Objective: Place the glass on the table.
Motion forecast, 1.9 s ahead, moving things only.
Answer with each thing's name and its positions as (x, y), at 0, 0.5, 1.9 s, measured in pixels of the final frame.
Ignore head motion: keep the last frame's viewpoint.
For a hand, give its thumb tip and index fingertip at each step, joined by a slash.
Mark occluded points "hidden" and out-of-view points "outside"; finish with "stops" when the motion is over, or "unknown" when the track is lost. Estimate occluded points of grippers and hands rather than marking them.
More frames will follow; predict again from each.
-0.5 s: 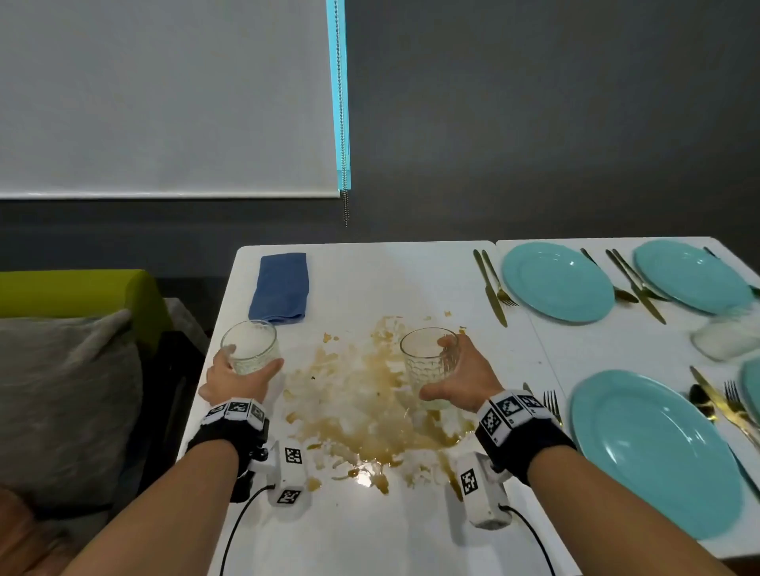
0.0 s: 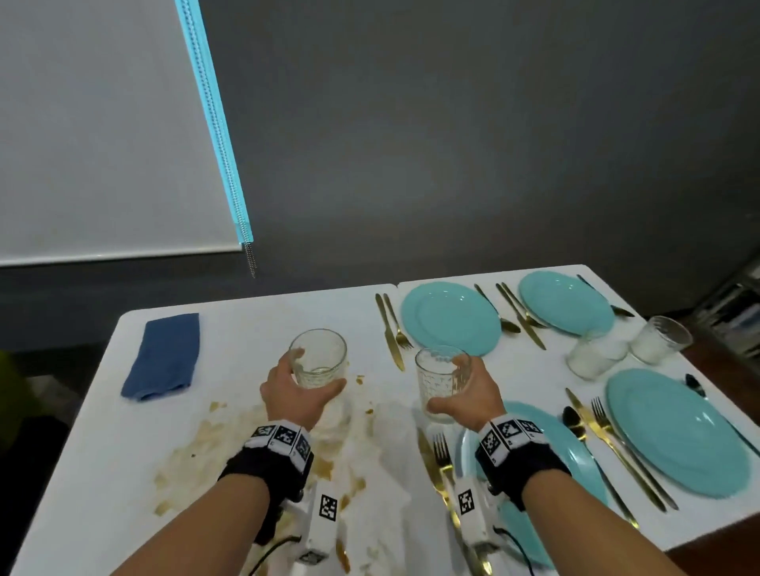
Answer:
clear textured drinking glass: (318, 360) (453, 344) (471, 373)
clear textured drinking glass: (442, 379) (539, 356) (548, 366)
left hand: (345, 379)/(306, 351) (482, 363)/(433, 339) (485, 399)/(452, 361)
right hand: (427, 405)/(452, 361) (521, 375)/(551, 353) (530, 390)/(567, 355)

